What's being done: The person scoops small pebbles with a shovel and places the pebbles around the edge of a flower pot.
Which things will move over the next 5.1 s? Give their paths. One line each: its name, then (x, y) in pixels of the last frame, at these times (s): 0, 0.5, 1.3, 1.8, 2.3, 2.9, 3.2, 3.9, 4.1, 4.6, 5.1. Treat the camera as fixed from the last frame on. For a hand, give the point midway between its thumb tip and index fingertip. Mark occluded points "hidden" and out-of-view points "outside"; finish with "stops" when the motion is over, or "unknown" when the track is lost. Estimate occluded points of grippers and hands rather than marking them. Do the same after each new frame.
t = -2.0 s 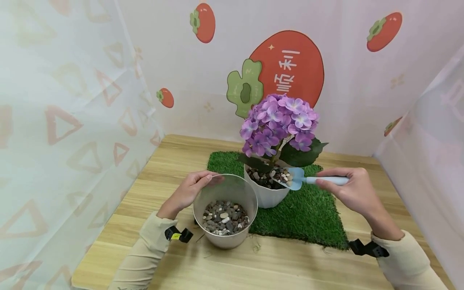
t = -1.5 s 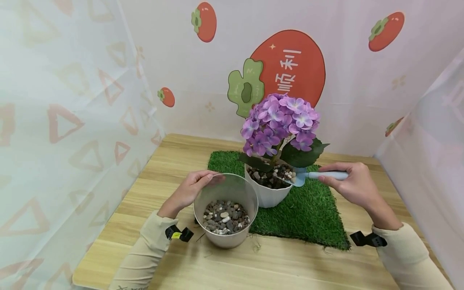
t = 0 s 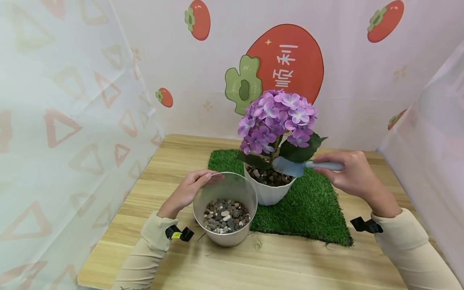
light blue garden shovel: (305, 165) (302, 169) (258, 184) (245, 191) (237, 201) (225, 207) (228, 205) (232, 202) (235, 199) (249, 194) (274, 190)
scoop of small pebbles: hidden hidden hidden hidden hidden (216, 215) (211, 213) (209, 204) (211, 200) (224, 193) (248, 187)
right hand: (313, 168) (316, 172) (262, 188) (249, 195) (240, 200) (224, 206) (225, 206) (236, 201) (241, 198) (258, 194) (285, 191)

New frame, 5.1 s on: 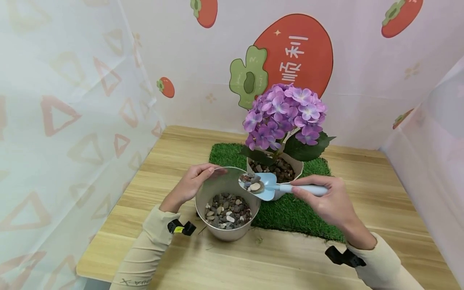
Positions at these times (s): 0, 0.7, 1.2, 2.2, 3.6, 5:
light blue garden shovel: (278, 188) (311, 180) (318, 184) (314, 178) (378, 170) (352, 187)
scoop of small pebbles: (252, 184) (284, 172) (293, 176) hidden hidden hidden
right hand: (290, 189) (326, 182) (331, 182) (319, 172) (387, 175) (350, 193)

